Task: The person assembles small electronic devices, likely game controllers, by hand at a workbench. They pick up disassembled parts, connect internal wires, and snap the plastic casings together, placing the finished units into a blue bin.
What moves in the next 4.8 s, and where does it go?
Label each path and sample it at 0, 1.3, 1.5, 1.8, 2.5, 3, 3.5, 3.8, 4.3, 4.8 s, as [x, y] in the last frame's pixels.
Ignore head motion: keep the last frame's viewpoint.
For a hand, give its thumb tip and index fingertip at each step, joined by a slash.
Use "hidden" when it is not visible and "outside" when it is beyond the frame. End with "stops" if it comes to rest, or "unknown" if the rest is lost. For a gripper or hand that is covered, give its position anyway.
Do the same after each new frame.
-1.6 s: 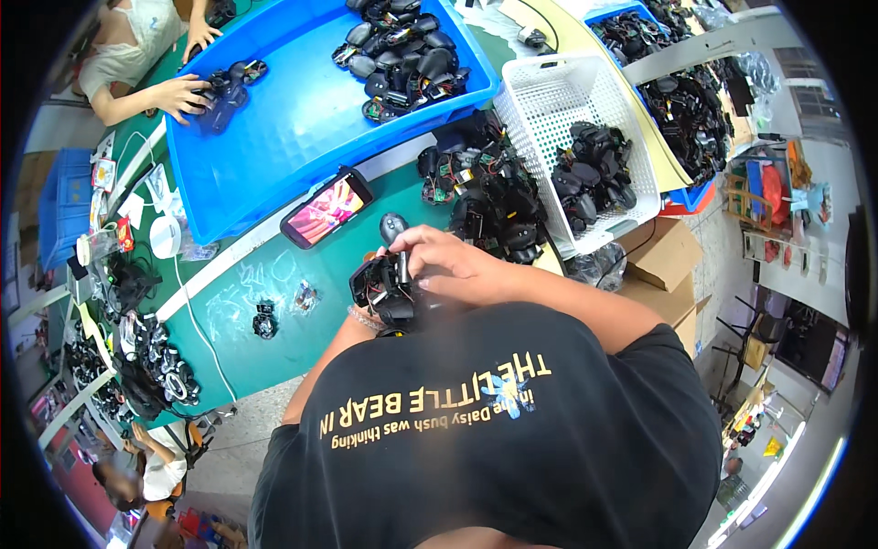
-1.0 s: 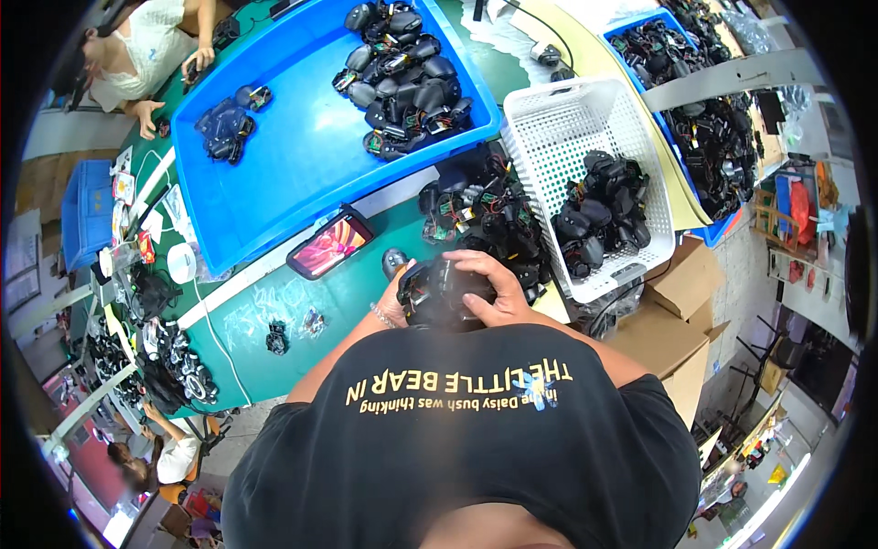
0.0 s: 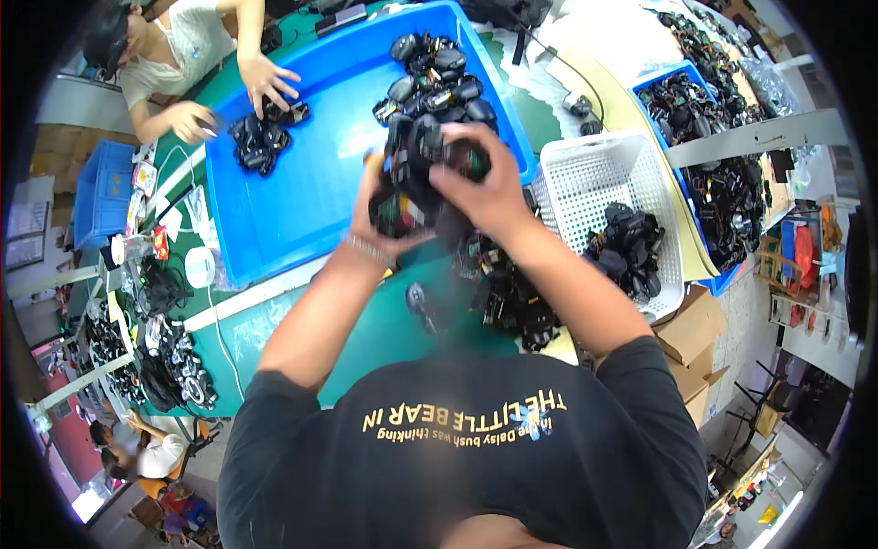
bunch of black controller assemblies: [423, 172] [408, 109] stops
black wired controller assembly: hidden [613, 266] [613, 266] [616, 267] [576, 331] [494, 345] [474, 324] [481, 332] [465, 330] [464, 331]
black wired controller assembly: hidden hidden hidden hidden hidden hidden [600, 265] [592, 262] [606, 246] [618, 272]
left hand: [383, 147]/[432, 143] [362, 129]/[344, 128] [371, 119]/[358, 114] [381, 146]/[378, 132] [510, 272]/[554, 284] [473, 285]/[520, 273] [470, 280]/[493, 280] [476, 291]/[496, 293] [459, 290]/[479, 291] [459, 291]/[480, 290]
right hand: [434, 174]/[448, 139] [630, 283]/[653, 262] [616, 287]/[638, 255] [617, 283]/[627, 262] [580, 348]/[590, 348] [514, 371]/[504, 370] [596, 282]/[607, 251] [581, 271]/[598, 250] [618, 241]/[614, 228] [659, 255]/[637, 238]

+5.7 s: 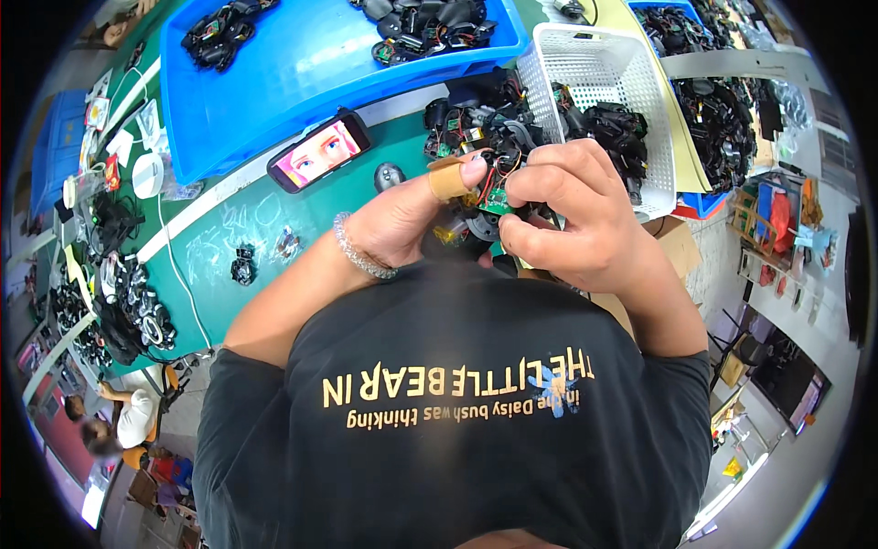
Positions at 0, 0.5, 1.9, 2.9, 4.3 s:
black wired controller assembly: [460, 231] hidden [457, 193] hidden hidden
black wired controller assembly: [491, 192] [469, 213] [424, 210] [442, 253] [483, 247]
black wired controller assembly: hidden hidden [594, 89] [484, 175] [495, 204]
left hand: [461, 148]/[504, 171] [411, 119]/[485, 159] [396, 130]/[457, 152] [413, 176]/[482, 168] [447, 170]/[502, 189]
right hand: [518, 233]/[515, 234] [499, 258]/[505, 261] [621, 83]/[611, 79] [526, 135]/[485, 131] [564, 137]/[563, 115]

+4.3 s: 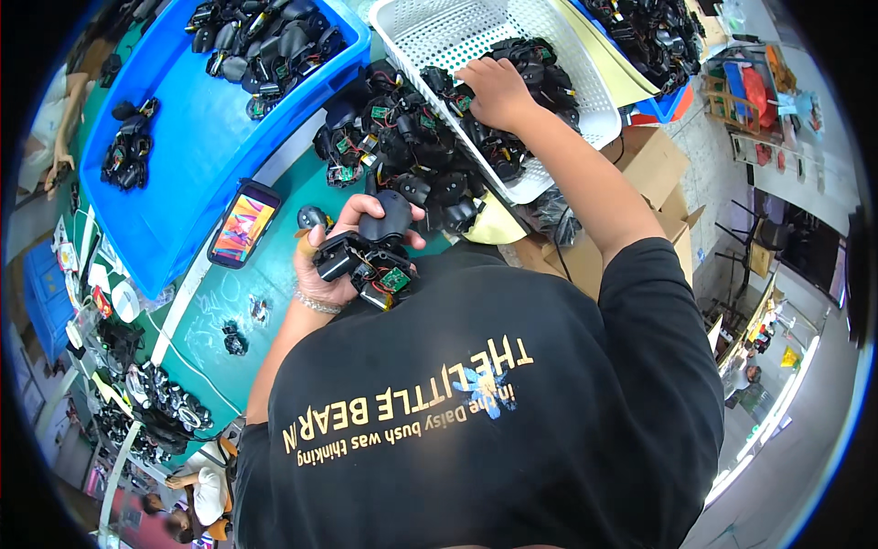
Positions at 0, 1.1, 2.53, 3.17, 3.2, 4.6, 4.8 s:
black wired controller assembly: [377, 279] [349, 299] [342, 313] [352, 311] [353, 310] [339, 269] [358, 272]
black wired controller assembly: [373, 231] [337, 253] [327, 266] hidden hidden hidden hidden
black wired controller assembly: [460, 93] [458, 32] [344, 97] [316, 207] [318, 206] [349, 230] [328, 272]
left hand: [306, 226]/[380, 208] [278, 255]/[346, 228] [270, 271]/[338, 236] [316, 277]/[371, 215] [322, 273]/[373, 216] [277, 229]/[329, 225] [295, 220]/[329, 210]
right hand: [473, 100]/[462, 77] [447, 53]/[451, 28] [293, 122]/[312, 101] [263, 222]/[266, 181] [266, 227]/[268, 184] [330, 172]/[315, 165] [311, 317]/[291, 274]

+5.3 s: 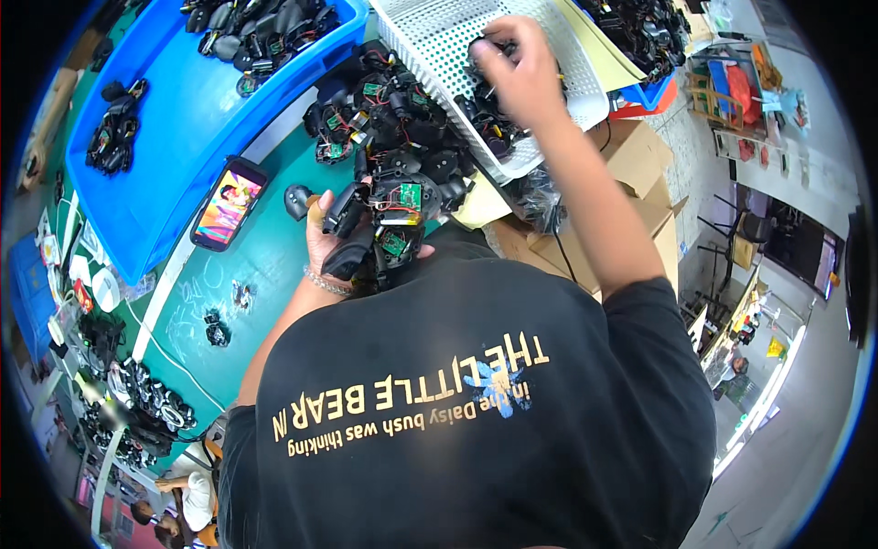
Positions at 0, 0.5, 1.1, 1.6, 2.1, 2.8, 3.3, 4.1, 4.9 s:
black wired controller assembly: [381, 254] [373, 250] [359, 257] [338, 274] [331, 282] hidden hidden hidden hidden
black wired controller assembly: [391, 200] [379, 190] [344, 180] [316, 198] [303, 206] [319, 192] [331, 181] [378, 175] [335, 189]
black wired controller assembly: [494, 55] [500, 50] [510, 89] [469, 83] [418, 92] [257, 297] [304, 313] [389, 250] [360, 253]
black wired controller assembly: hidden hidden hidden hidden hidden hidden [470, 57] [497, 50] [435, 89]
left hand: [304, 196]/[336, 187] [310, 194]/[366, 183] [293, 202]/[372, 179] [268, 230]/[344, 197] [262, 238]/[331, 214] [287, 217]/[322, 197] [287, 225]/[342, 206] [323, 203]/[388, 199] [285, 223]/[334, 209]
right hand: [472, 55]/[489, 29] [509, 62]/[526, 38] [590, 80]/[481, 22] [534, 9]/[408, 5] [443, 28]/[368, 53] [262, 352]/[231, 293] [309, 350]/[288, 315] [505, 57]/[521, 45] [452, 89]/[447, 82]

